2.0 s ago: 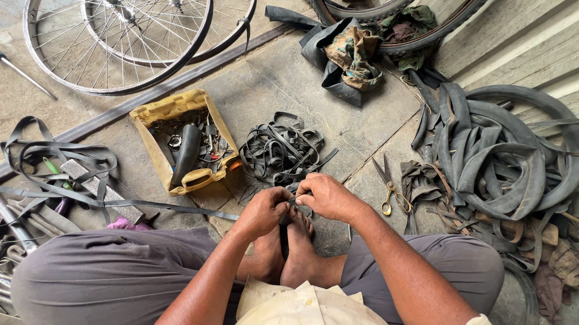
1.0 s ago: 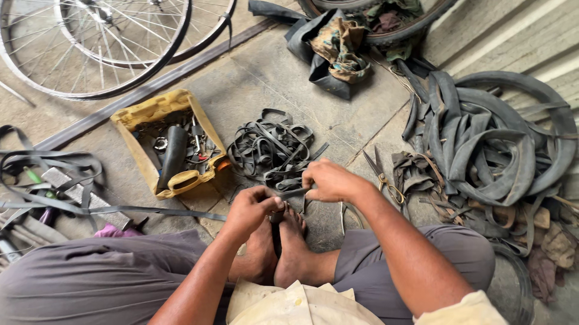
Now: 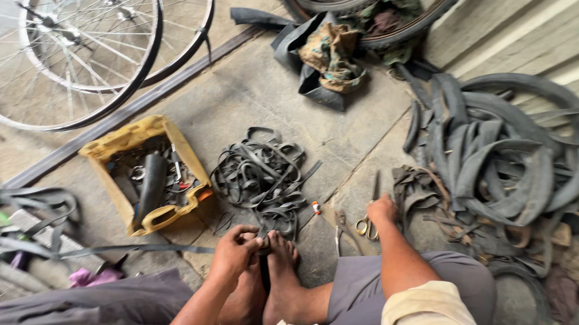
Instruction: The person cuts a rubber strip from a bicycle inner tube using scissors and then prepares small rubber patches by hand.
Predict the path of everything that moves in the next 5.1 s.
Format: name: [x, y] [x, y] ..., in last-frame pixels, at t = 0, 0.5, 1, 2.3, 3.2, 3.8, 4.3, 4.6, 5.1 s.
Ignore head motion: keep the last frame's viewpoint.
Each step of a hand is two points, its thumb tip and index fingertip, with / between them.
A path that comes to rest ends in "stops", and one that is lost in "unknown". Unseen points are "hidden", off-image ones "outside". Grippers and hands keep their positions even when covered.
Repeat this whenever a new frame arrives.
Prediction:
brass-handled scissors: [372, 212] [353, 167] [271, 226] [257, 244] [254, 244] [261, 243] [264, 239] [262, 240] [255, 230]
long narrow rubber strip: [149, 247] [141, 253] [137, 255] [139, 262] [135, 260] [142, 260] stops
left hand: [261, 240]/[259, 232] [261, 244]/[259, 231] [259, 250]/[258, 231] [257, 250]/[262, 236] [258, 249]/[261, 237] [261, 252]/[265, 238] stops
right hand: [371, 204]/[384, 196] [350, 174]/[349, 167] [284, 248]/[282, 237] [274, 259]/[281, 247] [275, 260]/[280, 244] [285, 259]/[287, 248] [286, 259]/[290, 246] [285, 257]/[289, 240] [286, 256]/[285, 246]

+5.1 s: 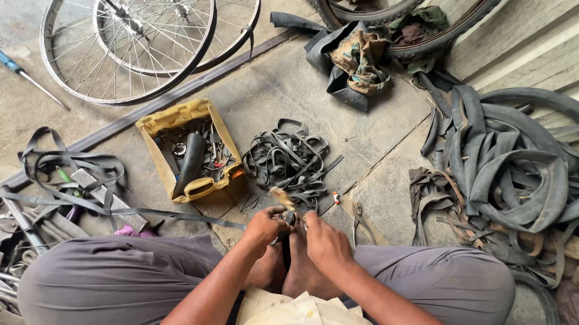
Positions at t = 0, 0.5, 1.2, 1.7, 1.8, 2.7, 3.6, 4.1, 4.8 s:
brass-handled scissors: [288, 202] [287, 216] [293, 209] [291, 215] [295, 207] [292, 210] [319, 191] [384, 207] [384, 207]
long narrow rubber strip: [181, 216] [179, 219] [182, 216] [185, 219] [182, 217] [179, 216] [181, 214] [183, 214] [259, 195]
left hand: [288, 228]/[288, 213] [287, 224]/[289, 215] [286, 226]/[288, 214] [289, 230]/[287, 213] [289, 230]/[287, 211] [286, 226]/[288, 213] [287, 223]/[286, 209] [296, 216]/[298, 212] [145, 179]/[141, 178]
right hand: [311, 231]/[311, 223] [312, 236]/[311, 222] [313, 237]/[315, 227] [316, 235]/[317, 227] [315, 233]/[318, 226] [310, 235]/[313, 226] [339, 218]/[342, 213] [314, 209]/[313, 200] [377, 214]/[376, 224]

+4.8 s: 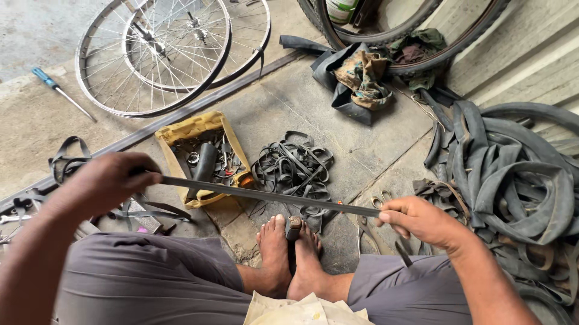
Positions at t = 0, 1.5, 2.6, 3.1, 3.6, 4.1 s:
brass-handled scissors: [384, 200] [384, 200] [384, 200] [384, 200] [392, 215] [391, 211]
long narrow rubber strip: [267, 196] [195, 222] [210, 224] [247, 196] [252, 192] [253, 186]
left hand: [162, 178]/[157, 177] [267, 222]/[268, 220] [277, 229]/[276, 224] [277, 214]/[280, 204] [265, 214]/[267, 190] [272, 213]/[274, 191]
right hand: [380, 217]/[380, 228] [279, 225]/[282, 222] [294, 225]/[289, 222] [287, 224]/[285, 223] [389, 198]/[394, 198] [394, 226]/[400, 218]

